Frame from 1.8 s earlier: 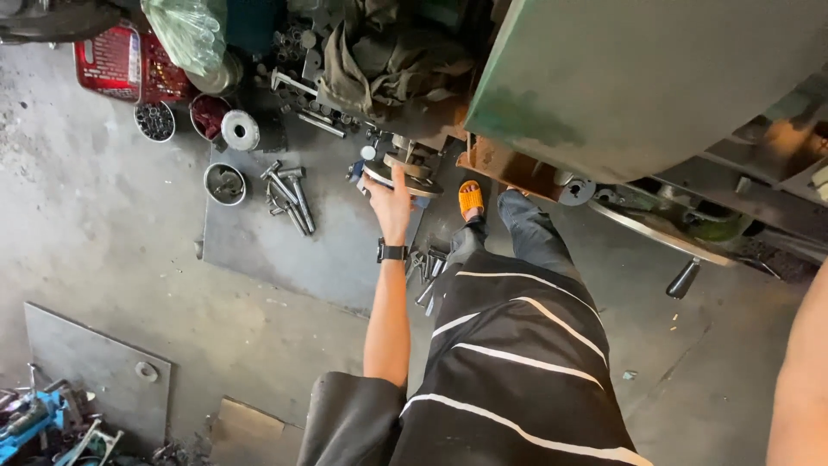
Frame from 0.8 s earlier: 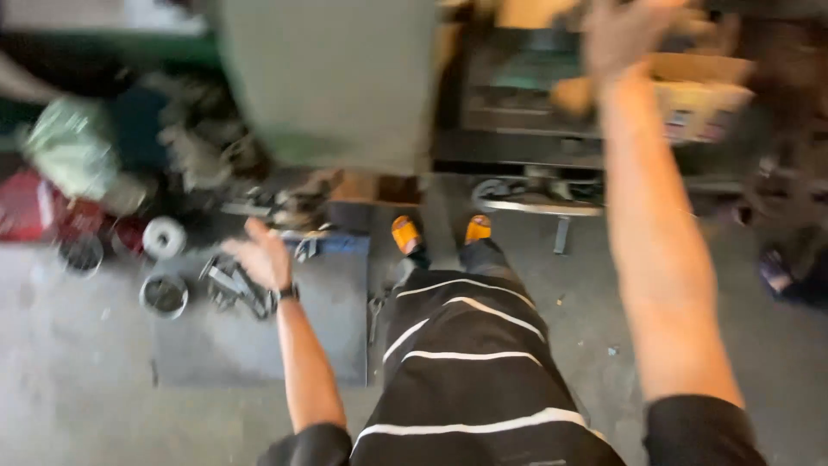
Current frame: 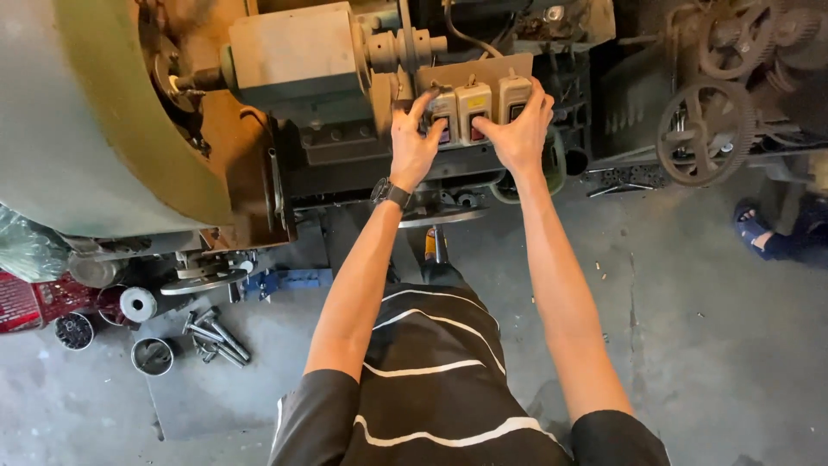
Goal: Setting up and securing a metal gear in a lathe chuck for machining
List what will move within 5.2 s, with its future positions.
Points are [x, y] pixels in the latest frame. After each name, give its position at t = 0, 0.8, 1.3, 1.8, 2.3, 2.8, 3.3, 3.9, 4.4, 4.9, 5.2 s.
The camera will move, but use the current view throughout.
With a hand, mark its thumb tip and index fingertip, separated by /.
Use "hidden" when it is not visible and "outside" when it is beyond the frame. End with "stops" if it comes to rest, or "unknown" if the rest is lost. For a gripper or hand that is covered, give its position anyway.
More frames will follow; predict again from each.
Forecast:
left hand: [442, 119]/[435, 89] [234, 309]/[234, 304] [163, 293]/[186, 296] [187, 281]/[170, 291] [192, 282]/[191, 286] [187, 282]/[177, 290] [186, 282]/[184, 287] [185, 281]/[176, 289] stops
right hand: [478, 122]/[527, 80] [520, 111]/[535, 88] [445, 226]/[476, 205] [430, 223]/[463, 207] [433, 223]/[456, 212] [430, 219]/[459, 212] stops

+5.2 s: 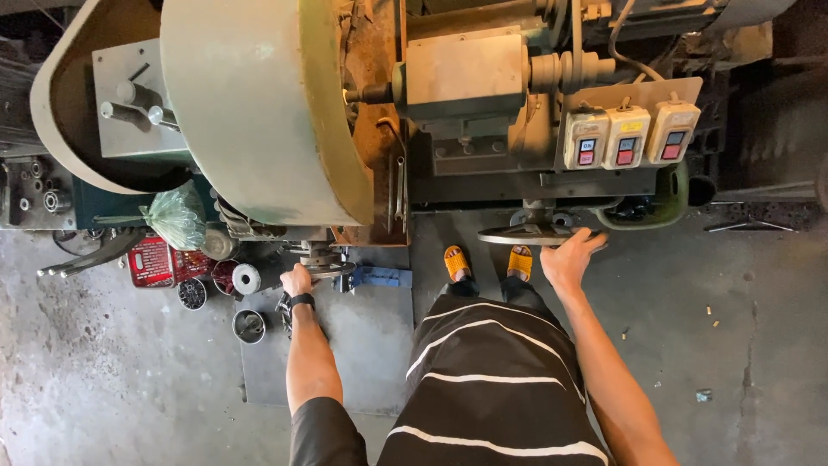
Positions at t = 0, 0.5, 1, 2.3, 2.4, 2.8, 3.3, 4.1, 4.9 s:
left hand: [296, 264]/[291, 272] [324, 266]/[282, 269] [332, 272]/[288, 272] stops
right hand: [541, 243]/[578, 237] [580, 243]/[586, 249] [496, 258]/[501, 264] [498, 258]/[502, 263] [477, 257]/[481, 262] [534, 263]/[541, 267] [586, 254]/[590, 260] [534, 264]/[541, 270] [490, 260]/[494, 266]

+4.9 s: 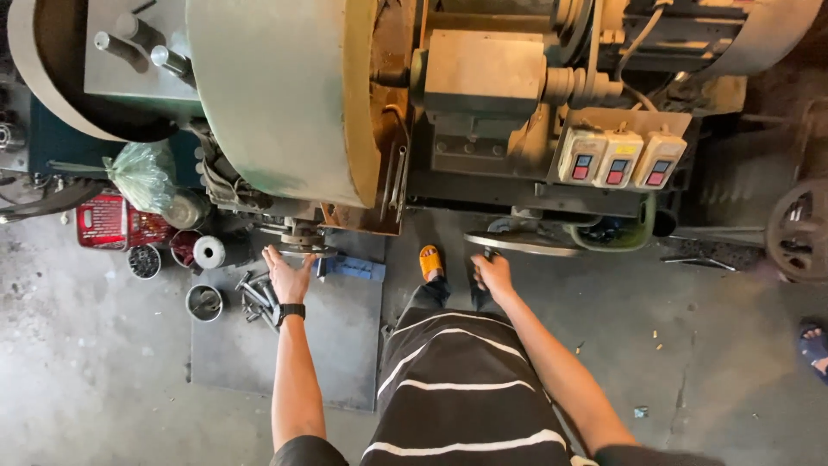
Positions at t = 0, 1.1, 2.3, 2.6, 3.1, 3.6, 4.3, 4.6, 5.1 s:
left hand: [314, 256]/[270, 246] [314, 256]/[268, 247] [314, 256]/[268, 247] [315, 257]/[269, 248] [295, 251]/[261, 262] [293, 251]/[262, 255] [292, 254]/[261, 255] [296, 254]/[260, 258] [306, 250]/[265, 248]
right hand: [475, 259]/[477, 266] [547, 270]/[549, 276] [563, 266]/[566, 274] [493, 262]/[502, 268] [487, 262]/[489, 267] [559, 267]/[562, 273] [505, 270]/[504, 275] [453, 259]/[456, 263] [555, 269]/[558, 277]

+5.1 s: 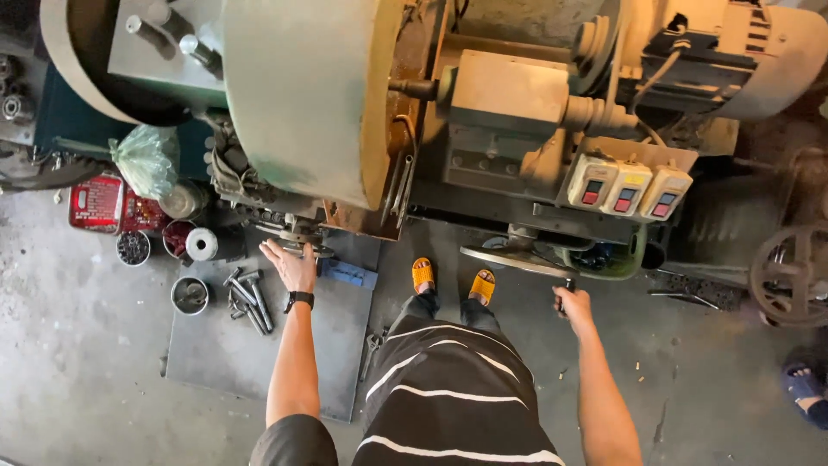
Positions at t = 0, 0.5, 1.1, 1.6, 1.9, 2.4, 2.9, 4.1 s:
left hand: [311, 247]/[270, 242] [316, 249]/[272, 243] [312, 254]/[266, 244] [311, 256]/[265, 243] [311, 259]/[264, 246] [316, 255]/[269, 244] [370, 283]/[343, 277] [580, 220]/[606, 193]
right hand: [554, 288]/[555, 297] [495, 280]/[500, 285] [528, 285]/[529, 283] [525, 276]/[531, 283] [459, 270]/[466, 276] [531, 291]/[533, 289] [599, 280]/[608, 280] [613, 241]/[636, 204]

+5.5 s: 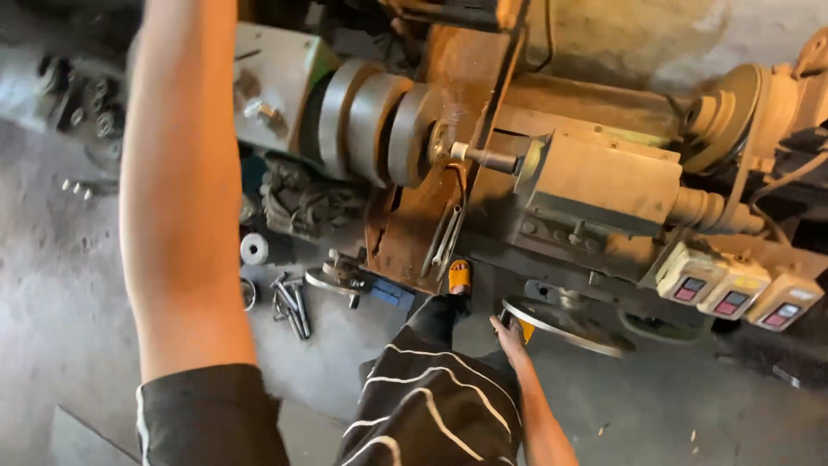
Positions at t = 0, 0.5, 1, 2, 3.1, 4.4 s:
large handwheel with crank handle: [567, 326] [573, 352] [567, 321] [555, 327] stops
small cylindrical metal gear: hidden hidden hidden [411, 303] [443, 158] [446, 167]
right hand: [495, 320]/[512, 320] [602, 388]/[608, 392] [544, 352]/[542, 356] [409, 324]/[418, 295] [441, 169]/[450, 155] [443, 175]/[446, 163]

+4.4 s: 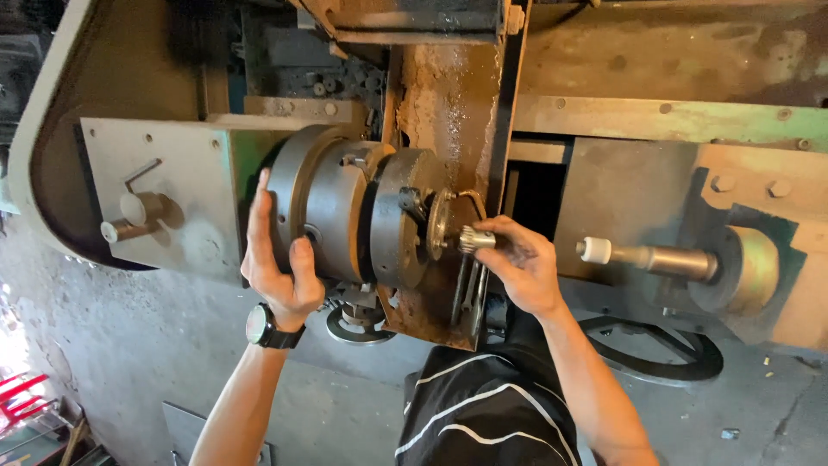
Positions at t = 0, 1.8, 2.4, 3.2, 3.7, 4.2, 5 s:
small cylindrical metal gear: [475, 239] outside [304, 454] [341, 226] [341, 216] [348, 226] hidden
left hand: [295, 238]/[257, 193] outside [310, 452]/[312, 444] [308, 316]/[309, 311] [313, 312]/[311, 307] stops
right hand: [473, 253]/[473, 232] [248, 268]/[245, 279] [302, 464]/[295, 465] [341, 225]/[342, 225] [341, 216]/[342, 220] [347, 227]/[348, 229] [342, 235]/[344, 230]

